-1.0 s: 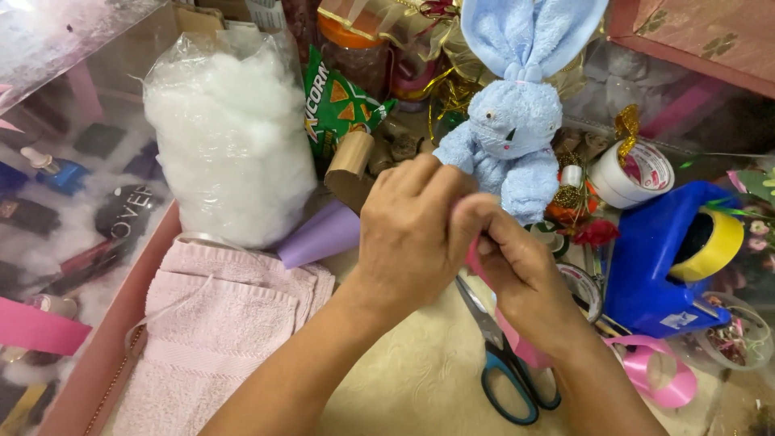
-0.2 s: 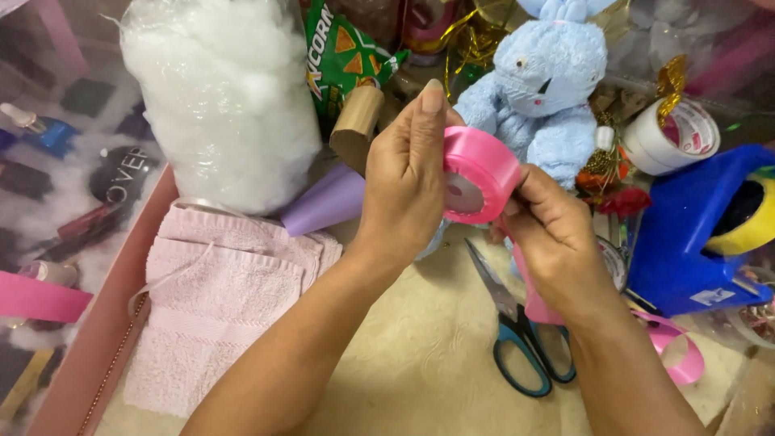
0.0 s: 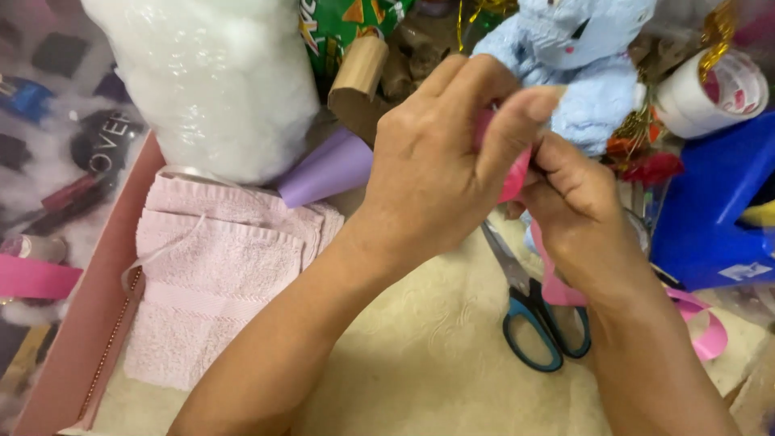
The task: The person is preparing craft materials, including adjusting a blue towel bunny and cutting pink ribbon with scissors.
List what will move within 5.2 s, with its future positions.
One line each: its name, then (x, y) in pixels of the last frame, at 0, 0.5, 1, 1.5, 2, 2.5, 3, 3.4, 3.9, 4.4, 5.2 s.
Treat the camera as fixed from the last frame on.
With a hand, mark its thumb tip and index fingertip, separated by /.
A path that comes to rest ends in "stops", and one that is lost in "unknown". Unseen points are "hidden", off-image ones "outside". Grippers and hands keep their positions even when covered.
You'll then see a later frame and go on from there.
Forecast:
pink satin ribbon roll: (500, 154) (485, 147) (482, 140) (500, 147) (498, 143) (435, 116) (522, 183) (500, 155) (522, 164) (528, 174) (518, 172)
left hand: (543, 98)/(507, 117) (503, 72)/(473, 119) (525, 75)/(482, 122) (566, 122)/(484, 136) (540, 111)/(487, 136) (476, 39)/(424, 109) (550, 137)/(513, 170) (547, 106)/(504, 136) (519, 56)/(525, 112) (573, 158)/(517, 155) (575, 134)/(521, 141)
right hand: (515, 177)/(502, 183) (505, 175)/(494, 176) (502, 178)/(490, 173) (511, 176)/(504, 190) (540, 158)/(542, 155) (676, 137)/(683, 137) (537, 213)/(538, 202) (573, 174)/(567, 167) (549, 199)/(532, 180) (530, 193)/(515, 234) (534, 197)/(505, 193)

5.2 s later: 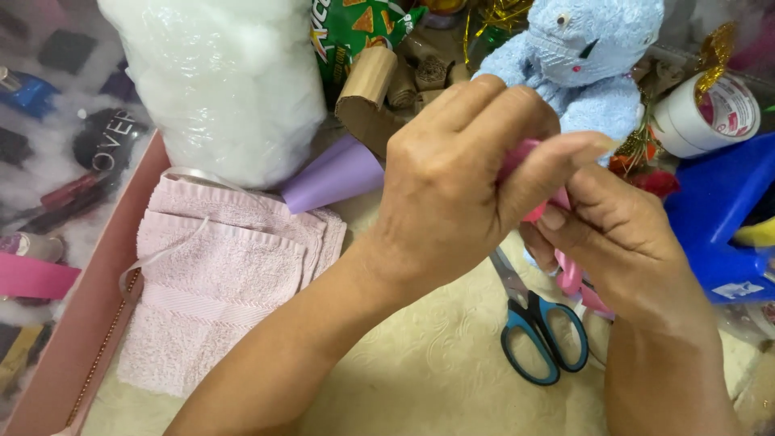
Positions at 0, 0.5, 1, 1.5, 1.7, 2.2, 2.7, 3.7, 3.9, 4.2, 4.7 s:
pink satin ribbon roll: (529, 179) (530, 177) (525, 180) (523, 179) (541, 190) (536, 197) (525, 188) (531, 190) (547, 206) (529, 189) (542, 203)
left hand: (591, 144)/(536, 148) (526, 81)/(518, 148) (552, 101)/(480, 155) (519, 75)/(521, 150) (604, 178)/(540, 167) (605, 186)/(533, 179) (593, 163)/(526, 170) (588, 138)/(531, 163) (622, 194)/(545, 173) (614, 169)/(538, 179) (601, 176)/(546, 186)
right hand: (541, 205)/(512, 199) (542, 216)/(514, 211) (539, 219)/(521, 201) (533, 227)/(509, 199) (538, 230)/(530, 252) (550, 222)/(540, 233) (558, 227)/(564, 252) (567, 237)/(528, 181) (543, 243)/(539, 267) (571, 224)/(552, 237) (554, 232)/(539, 242)

